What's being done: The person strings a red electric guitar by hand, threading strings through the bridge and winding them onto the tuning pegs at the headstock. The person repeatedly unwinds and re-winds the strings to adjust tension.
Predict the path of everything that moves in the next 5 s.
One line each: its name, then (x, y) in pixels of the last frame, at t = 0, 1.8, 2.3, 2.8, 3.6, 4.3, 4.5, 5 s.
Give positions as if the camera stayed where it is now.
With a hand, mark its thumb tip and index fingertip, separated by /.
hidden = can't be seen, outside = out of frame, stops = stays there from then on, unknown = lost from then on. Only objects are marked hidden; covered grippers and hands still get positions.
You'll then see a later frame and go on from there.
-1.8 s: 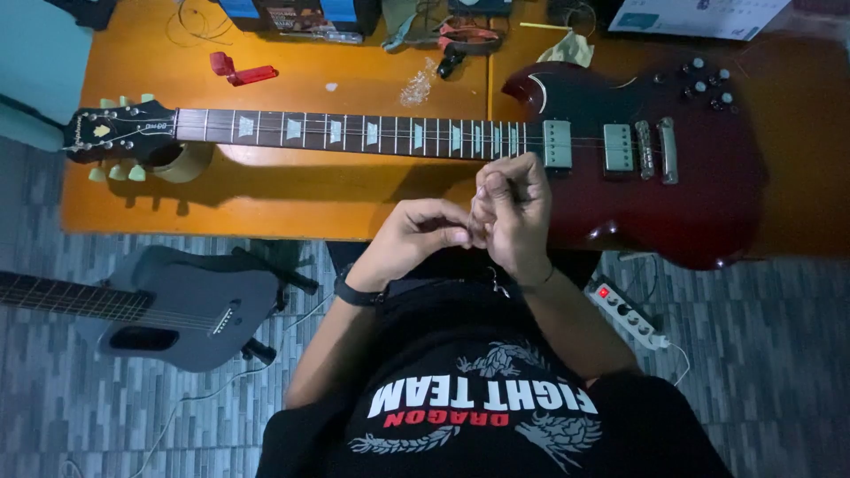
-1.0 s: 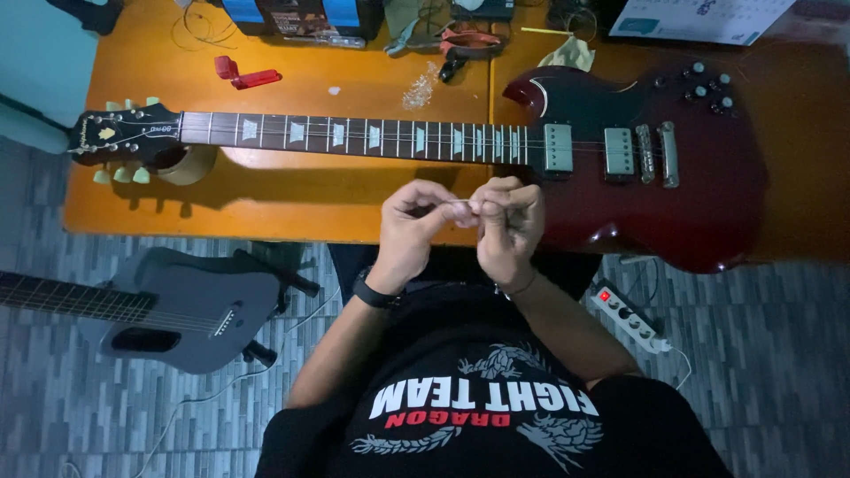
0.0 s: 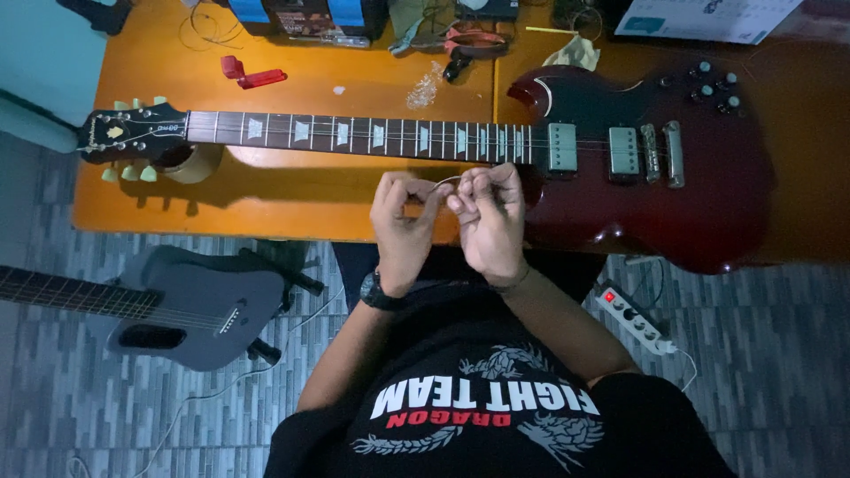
coiled metal guitar string: (448, 182) hidden hidden hidden outside stops
metal guitar string: hidden hidden hidden hidden (305, 147) (240, 142) (190, 141) (73, 154)
left hand: (447, 188)/(432, 192) outside unknown
right hand: (478, 175)/(478, 174) (486, 186)/(478, 175) (472, 191)/(465, 182) (427, 175)/(424, 166) (292, 156)/(296, 151) (217, 147)/(215, 132) (176, 147)/(175, 135) (90, 153)/(85, 150)

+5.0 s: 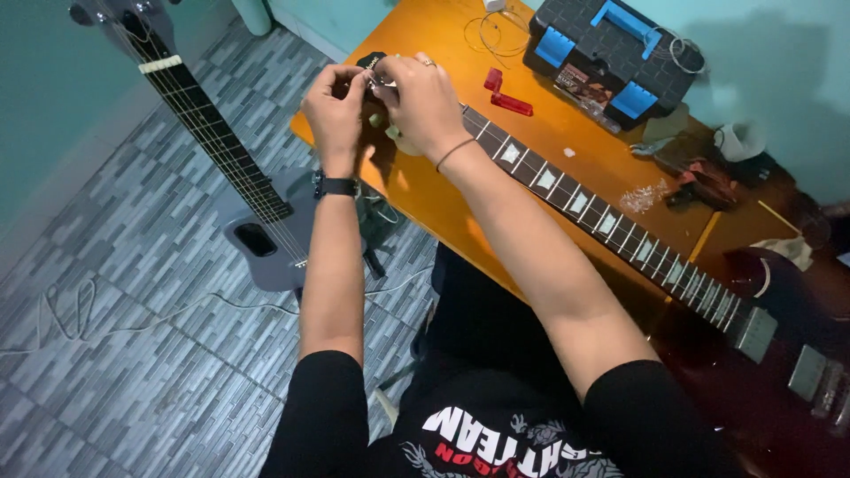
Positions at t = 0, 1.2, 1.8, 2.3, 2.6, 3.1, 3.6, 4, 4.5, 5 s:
metal guitar string: (371, 80) (368, 72) (363, 81) (365, 67) (368, 69) (371, 67) (360, 86) (381, 82) (532, 30) hidden
left hand: (363, 74)/(364, 77) (360, 74)/(363, 76) (352, 90)/(363, 81) (356, 67)/(358, 62) (361, 73)/(364, 68) (366, 72)/(368, 72) (342, 72)/(344, 80) (362, 78)/(362, 87) (364, 73)/(366, 83) (598, 185)/(601, 189)
right hand: (381, 86)/(379, 81) (373, 60)/(379, 63) (365, 80)/(361, 80) (384, 59)/(374, 55) (383, 63)/(382, 61) (384, 62)/(385, 65) (373, 96)/(382, 74) (400, 73)/(402, 82) (527, 21)/(541, 46) (696, 147)/(685, 123)

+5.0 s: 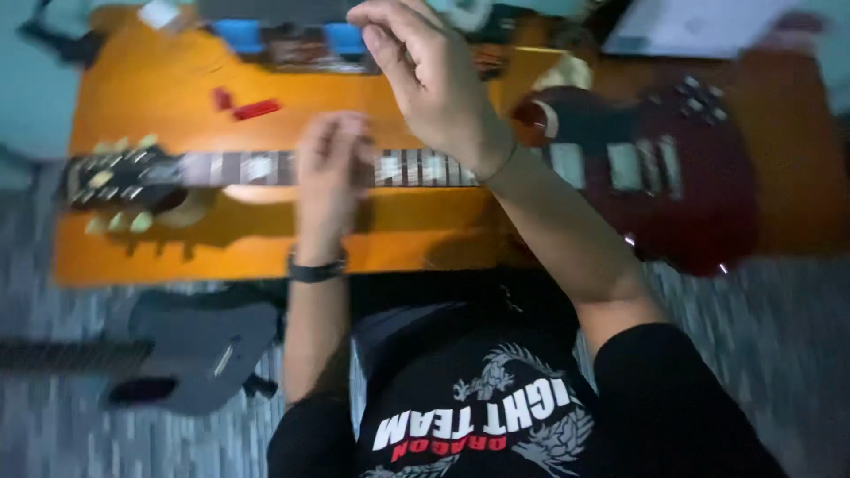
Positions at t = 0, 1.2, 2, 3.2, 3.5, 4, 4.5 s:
metal guitar string: hidden (583, 115) (740, 197) (771, 205) (716, 197) (722, 200) (737, 197)
left hand: (353, 124)/(363, 126) (675, 162)/(685, 167) (678, 175)/(690, 173) (685, 185)/(693, 184) (696, 187)/(697, 185) (682, 173)/(690, 177) (655, 171)/(656, 187)
right hand: (372, 49)/(359, 29) (732, 232)/(728, 198) (814, 233)/(835, 205) (826, 228)/(823, 213) (727, 215)/(724, 193) (744, 212)/(733, 199) (761, 204)/(746, 201)

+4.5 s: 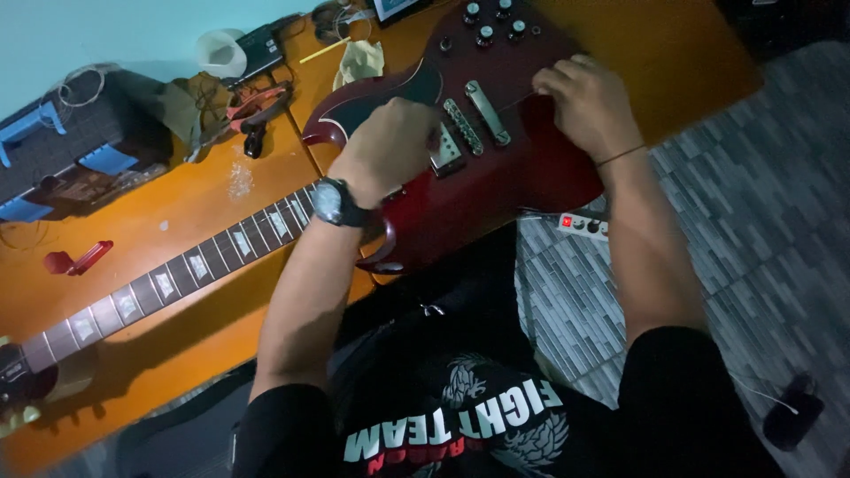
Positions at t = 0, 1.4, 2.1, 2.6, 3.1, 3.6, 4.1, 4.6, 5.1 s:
metal guitar string: (518, 101) (618, 96) (398, 148) (298, 199) (272, 243) (256, 274) (300, 276) (280, 294) (291, 301)
left hand: (417, 137)/(433, 148) (506, 158)/(499, 138) (228, 286)/(252, 289) (254, 246)/(260, 240) (244, 286)/(260, 293) (176, 298)/(195, 299) (284, 291)/(318, 289) (201, 345)/(228, 342) (310, 323)/(317, 319)
right hand: (558, 83)/(541, 90) (760, 28)/(768, 15) outside (368, 139)/(377, 95) (307, 196)/(307, 200) (306, 253)/(298, 251) (309, 258)/(318, 256) (329, 277)/(337, 265) (329, 327)/(323, 322)

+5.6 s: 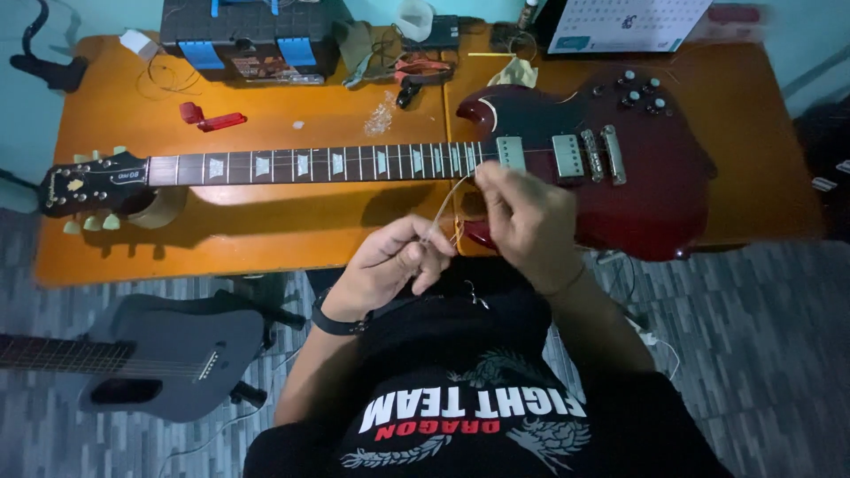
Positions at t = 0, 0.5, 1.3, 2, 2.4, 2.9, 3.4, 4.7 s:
metal guitar string: (450, 199) (412, 204) (442, 209) (414, 215) (442, 210) (455, 227) (459, 226) (434, 214)
left hand: (416, 244)/(439, 242) (394, 210)/(410, 212) (443, 231)/(449, 221) (384, 214)/(398, 225) (453, 244)/(457, 240) (440, 243)/(454, 258) (429, 217)/(448, 208) (407, 199)/(427, 200)
right hand: (480, 182)/(473, 174) (459, 214)/(460, 213) (466, 228)/(460, 228) (449, 225)/(444, 210) (463, 256)/(459, 255) (451, 197)/(442, 205) (462, 213)/(454, 217) (457, 227)/(450, 197)

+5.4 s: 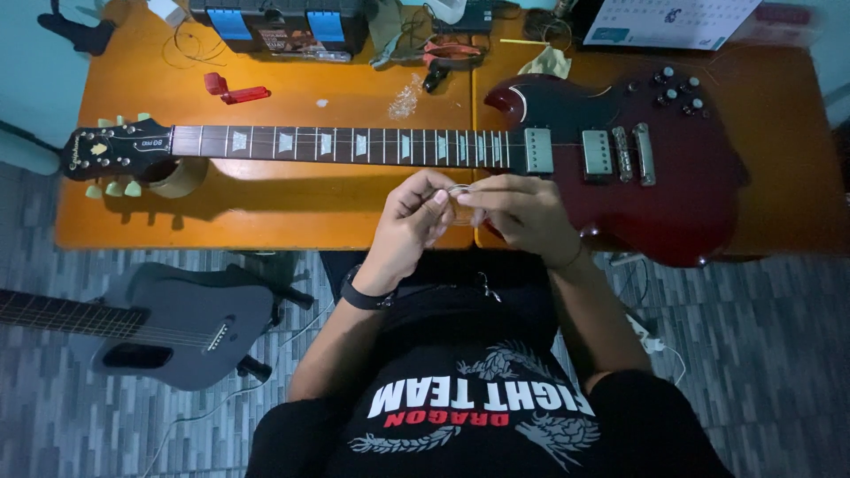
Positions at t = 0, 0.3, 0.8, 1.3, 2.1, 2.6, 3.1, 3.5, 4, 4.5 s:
metal guitar string: (460, 199) (465, 200) (480, 216) (464, 220) (449, 203) (469, 213) (446, 206) (441, 191) (460, 185) (439, 176)
left hand: (443, 189)/(460, 190) (448, 187)/(463, 186) (474, 229)/(472, 231) (450, 227)/(465, 242) (429, 180)/(434, 182) (466, 247)/(483, 234) (447, 198)/(434, 194) (442, 187)/(433, 178) (445, 197)/(439, 173) (439, 188)/(429, 162)
right hand: (479, 205)/(464, 202) (506, 190)/(480, 185) (519, 181)/(501, 180) (510, 187)/(492, 187) (484, 199)/(463, 197) (512, 172)/(492, 171) (484, 206)/(468, 202) (476, 201)/(463, 195) (498, 184)/(483, 172) (467, 191)/(457, 175)

